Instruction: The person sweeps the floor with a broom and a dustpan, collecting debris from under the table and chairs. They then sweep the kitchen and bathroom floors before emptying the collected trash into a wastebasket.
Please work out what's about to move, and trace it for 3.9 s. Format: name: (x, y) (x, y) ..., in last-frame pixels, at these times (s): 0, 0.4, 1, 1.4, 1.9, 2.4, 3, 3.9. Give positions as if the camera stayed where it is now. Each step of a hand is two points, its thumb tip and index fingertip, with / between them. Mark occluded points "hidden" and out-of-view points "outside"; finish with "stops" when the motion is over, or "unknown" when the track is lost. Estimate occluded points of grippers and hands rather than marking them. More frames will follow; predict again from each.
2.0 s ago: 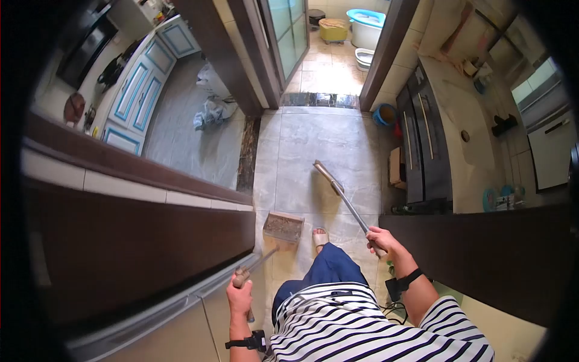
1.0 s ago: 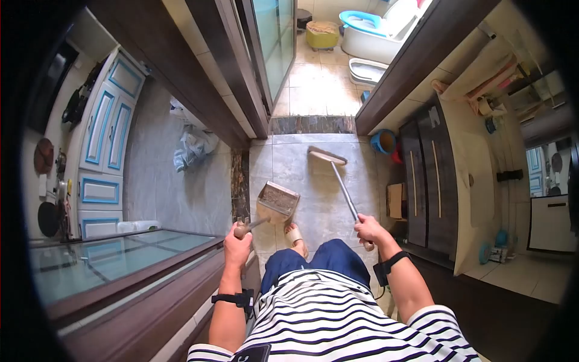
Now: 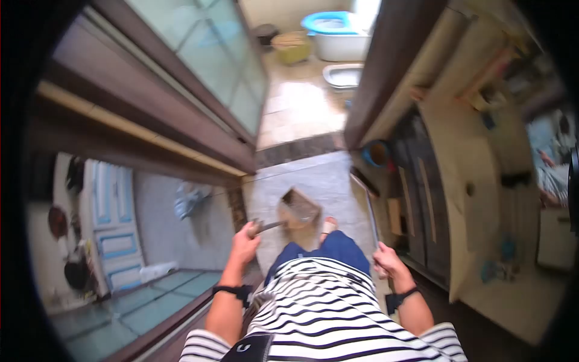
long-handled broom: (371, 213) (325, 213) (266, 211) (203, 231) (175, 236) (152, 232) (161, 238) (180, 246)
long-handled dustpan: (297, 211) (273, 207) (204, 251) (180, 270) (172, 264) (161, 250) (165, 261) (183, 287)
left hand: (259, 238)/(253, 223) (250, 244)/(240, 235) (206, 293)/(206, 292) (188, 294)/(189, 294) (179, 290)/(181, 291) (172, 282)/(175, 285) (175, 282)/(177, 286) (207, 312)/(208, 316)
right hand: (376, 257)/(378, 243) (381, 247)/(375, 235) (312, 226)/(310, 214) (226, 231)/(230, 222) (186, 227)/(188, 228) (161, 220)/(166, 220) (163, 213)/(167, 213) (177, 216)/(182, 217)

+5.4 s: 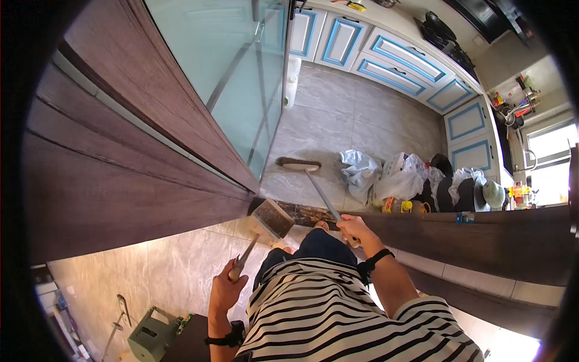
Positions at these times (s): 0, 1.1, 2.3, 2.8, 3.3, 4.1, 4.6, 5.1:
long-handled broom: (319, 191) (365, 114) (355, 118) (333, 175) (343, 147) (327, 179) (283, 222) (242, 291)
long-handled dustpan: (270, 223) (315, 142) (305, 149) (293, 165) (280, 189) (265, 206) (235, 290) (249, 342)
left hand: (246, 277)/(235, 261) (294, 169)/(285, 160) (289, 173)/(281, 165) (286, 176)/(279, 169) (269, 215)/(258, 205) (261, 253)/(248, 241) (256, 334)/(240, 329) (285, 358)/(279, 358)
right hand: (338, 224)/(339, 218) (383, 140)/(380, 141) (375, 140)/(372, 143) (381, 185)/(376, 191) (364, 175)/(362, 175) (383, 187)/(376, 183) (340, 200)/(336, 194) (274, 266)/(271, 254)

